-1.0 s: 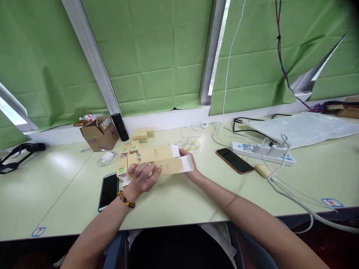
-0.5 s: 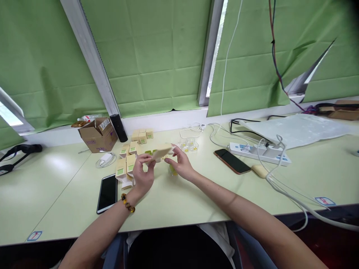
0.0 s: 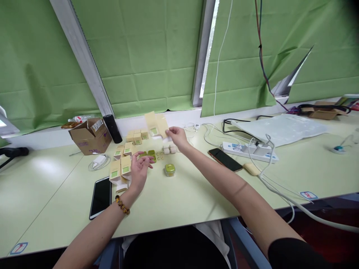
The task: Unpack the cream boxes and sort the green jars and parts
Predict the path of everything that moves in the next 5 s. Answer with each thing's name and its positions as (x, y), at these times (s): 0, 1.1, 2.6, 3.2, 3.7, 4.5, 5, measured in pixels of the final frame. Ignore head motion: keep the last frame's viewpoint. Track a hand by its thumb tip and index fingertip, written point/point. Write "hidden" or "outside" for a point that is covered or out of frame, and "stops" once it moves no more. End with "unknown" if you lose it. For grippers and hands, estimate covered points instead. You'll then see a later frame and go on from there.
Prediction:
flattened cream carton: (157, 125) (167, 136) (172, 133) stops
green square jar cap: (170, 168) (170, 168) (170, 167) (161, 159) (163, 161) (150, 156) (157, 160)
clear jar shell with yellow sticker: (170, 173) (170, 173) (170, 171) (165, 161) (167, 164) (170, 161) (176, 154)
white inner jar cup: hidden hidden hidden hidden hidden (154, 156) (161, 161)
left hand: (150, 157)/(144, 154) (158, 163)/(156, 161) (172, 176)/(171, 162) (164, 158)/(163, 160) (162, 158)/(164, 160) (148, 151)/(150, 154) (155, 155)/(156, 158)
right hand: (165, 131)/(166, 134) (168, 140)/(167, 140) (176, 164)/(170, 155) (166, 169)/(166, 156) (165, 170)/(165, 159) (171, 163)/(171, 152) (176, 158)/(178, 152)

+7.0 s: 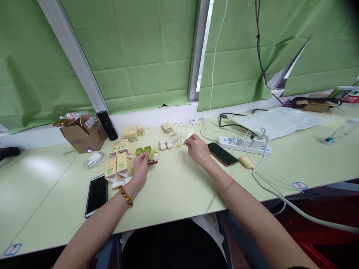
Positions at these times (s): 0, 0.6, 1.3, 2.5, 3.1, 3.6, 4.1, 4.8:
green square jar cap: (152, 155) (152, 156) (152, 156) (152, 164) (165, 155) hidden hidden hidden
left hand: (149, 151)/(151, 154) (150, 151)/(151, 154) (150, 151)/(151, 154) (156, 158)/(157, 159) (158, 159)/(161, 149) (159, 161)/(162, 151) (160, 161)/(162, 153) (160, 161)/(162, 154)
right hand: (188, 143)/(185, 144) (196, 151)/(192, 152) (196, 150)/(191, 149) (157, 167)/(152, 157) (159, 160)/(157, 149) (161, 157)/(155, 148) (163, 156)/(156, 149) (164, 155)/(156, 149)

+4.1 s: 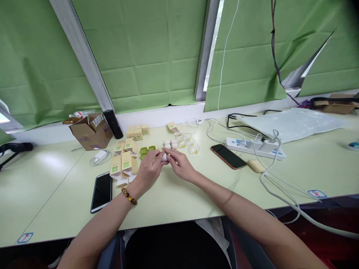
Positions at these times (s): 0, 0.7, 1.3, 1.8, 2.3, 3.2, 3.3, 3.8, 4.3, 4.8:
green square jar cap: hidden hidden (165, 154) (166, 156) (162, 165) (157, 177) stops
white inner jar cup: (164, 157) (164, 157) (159, 155) (147, 147) (149, 147) (157, 155) (158, 155) (167, 150) (175, 150) (175, 150)
left hand: (164, 161)/(167, 152) (164, 161)/(167, 154) (161, 156)/(161, 152) (143, 144)/(150, 146) (145, 145)/(150, 146) (157, 157)/(158, 152) (158, 158)/(159, 152) (160, 160)/(162, 152) (155, 156)/(159, 154) (155, 157)/(159, 154)
right hand: (167, 156)/(161, 149) (168, 155)/(160, 149) (163, 160)/(160, 150) (167, 161)/(161, 151) (163, 171)/(157, 161) (167, 169)/(162, 160) (167, 163)/(164, 155) (168, 155)/(167, 148) (178, 152)/(174, 147) (178, 152)/(175, 148)

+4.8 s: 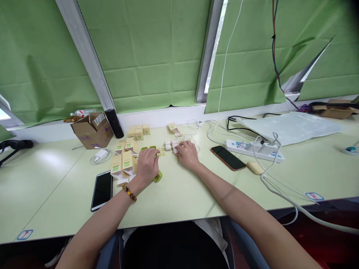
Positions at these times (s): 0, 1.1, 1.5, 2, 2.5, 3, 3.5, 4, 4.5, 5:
green square jar cap: (158, 176) (157, 175) (166, 158) (169, 152) (167, 157) (166, 158) (165, 158) (164, 158) (166, 162) (165, 159)
left hand: (156, 157)/(160, 154) (148, 151)/(151, 149) (158, 152)/(160, 153) (158, 152)/(159, 158) (160, 155)/(159, 165) (161, 155)/(160, 164) (161, 156)/(163, 164) (160, 154)/(166, 153) (165, 158)/(170, 160) (164, 155)/(166, 155)
right hand: (179, 153)/(175, 149) (161, 179)/(152, 170) (165, 164)/(166, 151) (172, 158)/(169, 149) (164, 165)/(166, 152) (165, 164)/(163, 153) (166, 162)/(162, 153) (165, 162)/(163, 154) (169, 161)/(165, 161) (171, 157)/(168, 157)

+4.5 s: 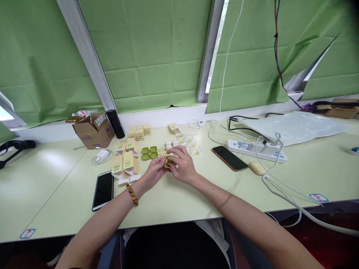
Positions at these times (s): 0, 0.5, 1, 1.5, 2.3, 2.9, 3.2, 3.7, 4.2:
green square jar cap: (167, 162) (165, 159) (150, 149) (148, 148) stops
tiny cream spatula: hidden (168, 153) (173, 150) (174, 140) hidden hidden hidden hidden hidden
left hand: (166, 158)/(171, 160) (164, 156)/(167, 155) (147, 147)/(147, 143) (146, 147)/(145, 143) stops
right hand: (170, 161)/(165, 161) (171, 157)/(169, 158) (176, 153)/(174, 155) (175, 139)/(175, 140) (164, 145)/(162, 140) (168, 134)/(166, 135) (164, 142)/(162, 141) stops

